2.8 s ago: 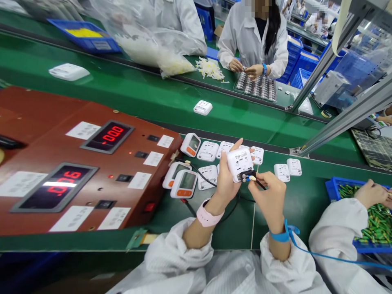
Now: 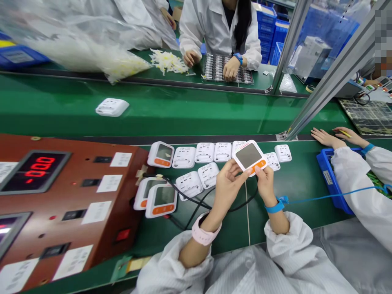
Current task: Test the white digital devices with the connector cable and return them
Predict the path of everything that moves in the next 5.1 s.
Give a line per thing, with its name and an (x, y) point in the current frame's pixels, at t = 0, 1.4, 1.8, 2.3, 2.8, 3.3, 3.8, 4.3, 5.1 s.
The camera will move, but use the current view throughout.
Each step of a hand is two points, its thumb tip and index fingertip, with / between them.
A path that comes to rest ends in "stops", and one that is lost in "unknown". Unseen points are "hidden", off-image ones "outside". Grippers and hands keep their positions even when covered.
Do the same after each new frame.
white digital device with orange buttons: (250, 158) (227, 160) (230, 130) (121, 107) stops
white digital device with orange buttons: (283, 153) (283, 153) (283, 153) (283, 153) (280, 153) (239, 138) (198, 131) (202, 136) (185, 142)
black cable with test connector: (256, 186) (248, 169) (265, 159) (271, 162) (271, 160) (267, 159) (246, 142) (227, 151) (225, 154)
left hand: (252, 169)/(245, 160) (241, 159)/(229, 148) (234, 124)/(231, 129) (276, 156)/(279, 143) (288, 152)/(283, 145) (239, 128)/(242, 119) (177, 116)/(205, 107) (181, 118)/(212, 107) (174, 122)/(218, 107)
right hand: (255, 165)/(250, 165) (250, 169)/(249, 155) (262, 161)/(265, 153) (266, 164)/(272, 156) (265, 162)/(271, 155) (263, 162)/(269, 151) (243, 149)/(248, 132) (235, 154)/(231, 151) (233, 159)/(228, 155)

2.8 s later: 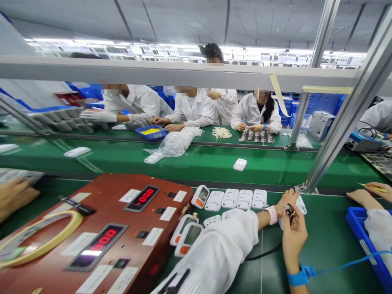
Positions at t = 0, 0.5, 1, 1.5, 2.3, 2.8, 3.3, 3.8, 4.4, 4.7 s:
white digital device with orange buttons: (300, 205) (262, 186) (243, 179) (246, 186) (251, 185) (262, 201) (259, 197) (264, 210) (266, 212) (248, 212)
black cable with test connector: (289, 211) (286, 210) (265, 190) (250, 196) (248, 198) (266, 214) (263, 224) (272, 239) (272, 238) (256, 219)
left hand: (309, 204)/(303, 196) (260, 178)/(264, 171) (224, 170)/(240, 163) (226, 171)/(244, 164) (225, 174)/(248, 164) (244, 197)/(253, 182) (255, 206)/(254, 197) (263, 217)/(262, 209) (263, 219)/(262, 212) (255, 211)/(255, 205)
right hand: (283, 212)/(289, 205) (281, 212)/(288, 201) (263, 195)/(267, 182) (256, 199)/(253, 196) (254, 202)/(250, 199) (261, 221)/(265, 213) (258, 215)/(259, 206) (268, 213)/(264, 214) (267, 213)/(263, 214) (258, 223)/(253, 213)

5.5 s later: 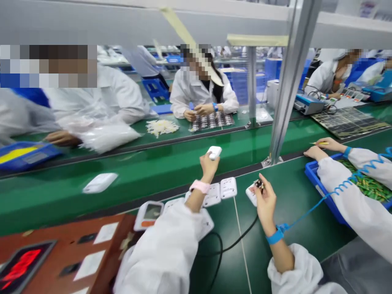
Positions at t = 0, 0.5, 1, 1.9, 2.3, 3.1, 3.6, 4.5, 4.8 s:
white digital device with orange buttons: (214, 152) (119, 185) stops
white digital device with orange buttons: (253, 194) (256, 189) (215, 200) (205, 203) (199, 207) (197, 211) (196, 211) (226, 198) (232, 197)
black cable with test connector: (259, 185) (265, 185) (250, 189) (233, 195) (221, 206) (212, 216) (210, 218) (240, 230) (242, 225)
left hand: (224, 158)/(221, 153) (262, 195)/(259, 181) (214, 194)/(216, 186) (200, 204)/(207, 188) (198, 203)/(206, 187) (175, 210)/(200, 187) (173, 215)/(199, 189) (228, 208)/(226, 201) (229, 210)/(229, 206)
right hand: (256, 186)/(259, 176) (261, 185)/(264, 177) (247, 192)/(249, 181) (228, 201)/(231, 188) (222, 211)/(220, 201) (218, 215)/(215, 214) (216, 217)/(209, 214) (229, 208)/(228, 206) (236, 202)/(235, 207)

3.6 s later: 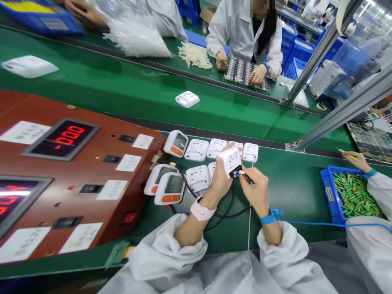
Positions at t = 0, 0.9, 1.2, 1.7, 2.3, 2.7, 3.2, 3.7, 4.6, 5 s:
white digital device with orange buttons: (231, 161) (259, 160) (266, 162) (265, 162) (265, 163) (262, 160) (247, 163) (228, 143) (185, 97) (185, 97)
white digital device with orange buttons: (250, 152) (250, 152) (250, 152) (250, 152) (250, 152) (250, 152) (250, 152) (250, 152) (243, 155) (230, 157)
black cable with test connector: (237, 171) (258, 193) (261, 190) (262, 190) (262, 190) (258, 199) (257, 169) (267, 166) (269, 164) (249, 168)
left hand: (216, 154)/(233, 142) (256, 171)/(251, 164) (256, 173)/(254, 170) (258, 175)/(255, 171) (259, 175)/(255, 171) (255, 172)/(254, 160) (255, 163)/(248, 154) unknown
right hand: (242, 174)/(237, 168) (254, 171)/(251, 169) (262, 169)/(256, 173) (262, 170)/(256, 173) (262, 170)/(257, 172) (255, 173)/(256, 165) (263, 171)/(259, 162) (266, 169)/(266, 159) (267, 167)/(268, 157) (250, 170)/(250, 164)

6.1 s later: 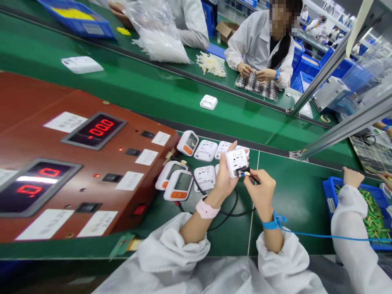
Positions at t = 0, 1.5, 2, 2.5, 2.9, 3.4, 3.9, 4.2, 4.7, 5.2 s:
white digital device with orange buttons: (237, 163) (260, 163) (268, 165) (268, 166) (269, 166) (269, 166) (251, 168) (254, 144) (220, 105) (220, 105)
black cable with test connector: (243, 171) (258, 189) (265, 192) (266, 193) (265, 193) (265, 193) (256, 177) (272, 168) (270, 169) (270, 170)
left hand: (223, 150)/(236, 142) (259, 172)/(254, 165) (261, 176)/(260, 172) (261, 177)/(259, 174) (262, 177)/(259, 174) (262, 177)/(260, 174) (260, 175)/(255, 163) (262, 148)/(258, 146) (256, 134)/(253, 128) (242, 169)/(245, 148)
right hand: (249, 176)/(246, 174) (258, 173)/(255, 172) (266, 173)/(262, 177) (267, 173)/(263, 179) (266, 174)/(262, 176) (266, 173)/(261, 175) (255, 178)/(252, 166) (269, 172)/(273, 162) (267, 172)/(268, 163) (267, 172)/(269, 164)

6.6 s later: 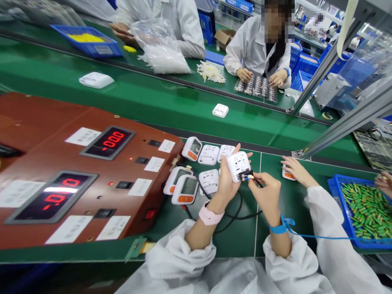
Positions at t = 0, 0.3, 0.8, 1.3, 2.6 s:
white digital device with orange buttons: (239, 166) (239, 167) (251, 166) (273, 162) (276, 168)
black cable with test connector: (246, 176) (245, 176) (255, 175) (270, 180) (270, 191)
left hand: (224, 151)/(240, 145) (222, 152)/(237, 144) (245, 160)/(246, 148) (267, 173)/(259, 162) (269, 178)/(263, 172)
right hand: (250, 178)/(248, 177) (249, 178)/(245, 176) (253, 177)/(249, 174) (264, 178)/(264, 168) (272, 174)/(266, 173)

